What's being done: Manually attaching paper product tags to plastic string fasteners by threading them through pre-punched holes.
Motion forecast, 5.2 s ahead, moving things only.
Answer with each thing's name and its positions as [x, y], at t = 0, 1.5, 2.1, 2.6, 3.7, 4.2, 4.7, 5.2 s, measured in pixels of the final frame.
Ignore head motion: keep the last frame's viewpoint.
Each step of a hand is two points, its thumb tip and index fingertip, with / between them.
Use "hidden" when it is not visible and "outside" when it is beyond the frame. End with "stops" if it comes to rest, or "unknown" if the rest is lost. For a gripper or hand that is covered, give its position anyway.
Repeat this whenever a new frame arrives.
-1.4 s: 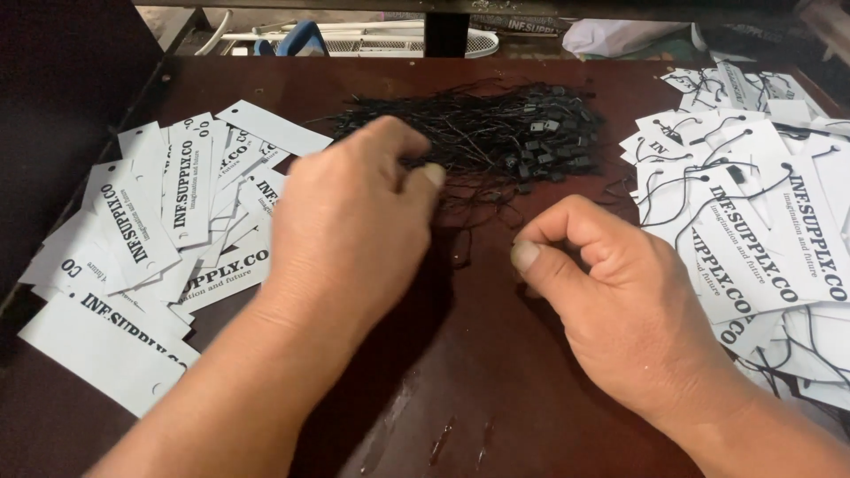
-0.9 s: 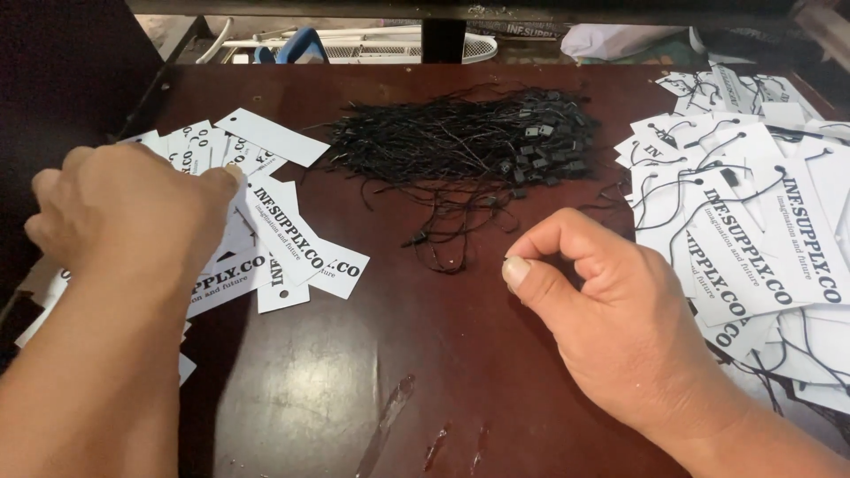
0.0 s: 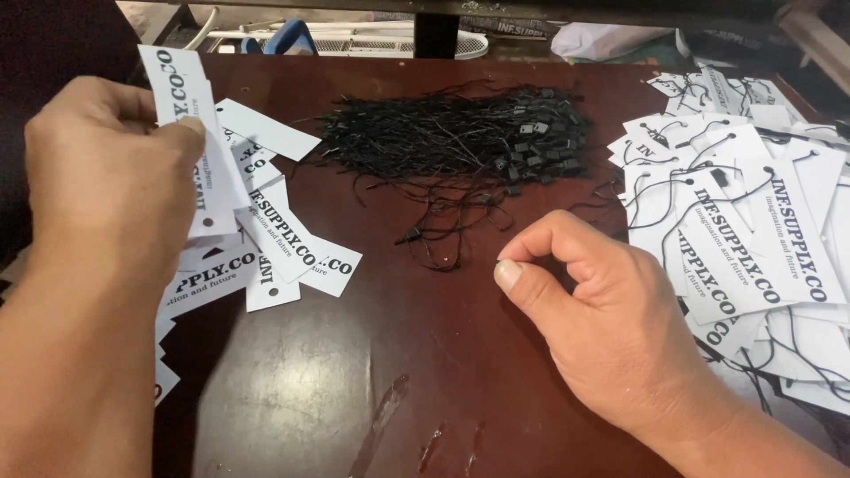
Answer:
white paper tag with punched hole: [223, 157] [250, 101] [226, 201] [433, 232] [494, 304] [492, 300] [490, 318] [567, 330]
white tag printed INF.SUPPLY.CO: [190, 141] hidden hidden [123, 221] stops
blank white paper tag: hidden hidden [245, 154] [211, 190] stops
black string fastener: [499, 262] [513, 266] [510, 260] [518, 264] [539, 227] [539, 226] [540, 224] hidden
left hand: [190, 132]/[177, 117] [224, 119]/[219, 83] [195, 154]/[197, 159] [399, 222]/[434, 194] [506, 259]/[553, 240] [511, 257]/[553, 234] [515, 232]/[534, 246] [501, 232]/[488, 253]
right hand: [510, 271]/[514, 288] [523, 259]/[521, 270] [520, 260]/[520, 272] [530, 247]/[528, 264] [550, 234]/[544, 244] [551, 233]/[551, 247] [531, 241]/[545, 254] [540, 263]/[503, 260]

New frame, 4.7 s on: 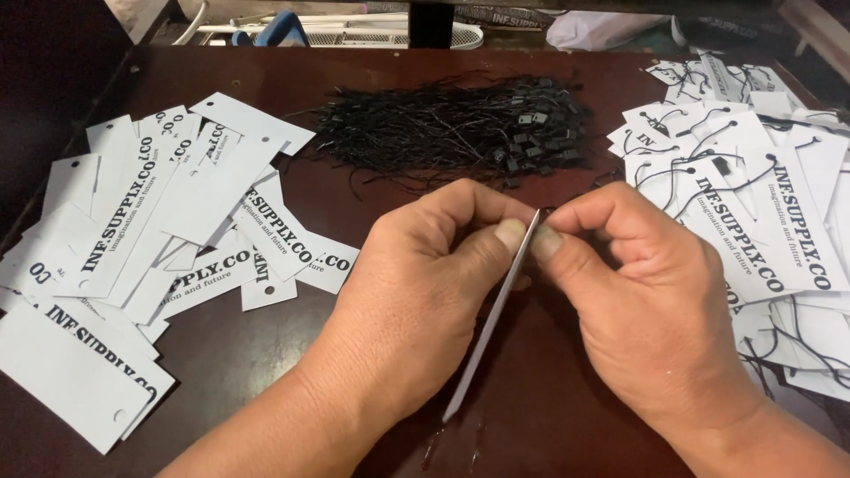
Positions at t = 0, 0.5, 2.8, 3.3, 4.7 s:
white paper tag with punched hole: [494, 313] [574, 325] [766, 165] hidden hidden
left hand: [520, 226]/[539, 240] [505, 226]/[491, 247] [349, 147]/[358, 132] [327, 167]/[349, 148] [342, 179]/[370, 179]
right hand: [535, 234]/[549, 247] [547, 257]/[508, 255] [763, 159]/[768, 122] [478, 255]/[458, 232] [437, 236]/[461, 243]

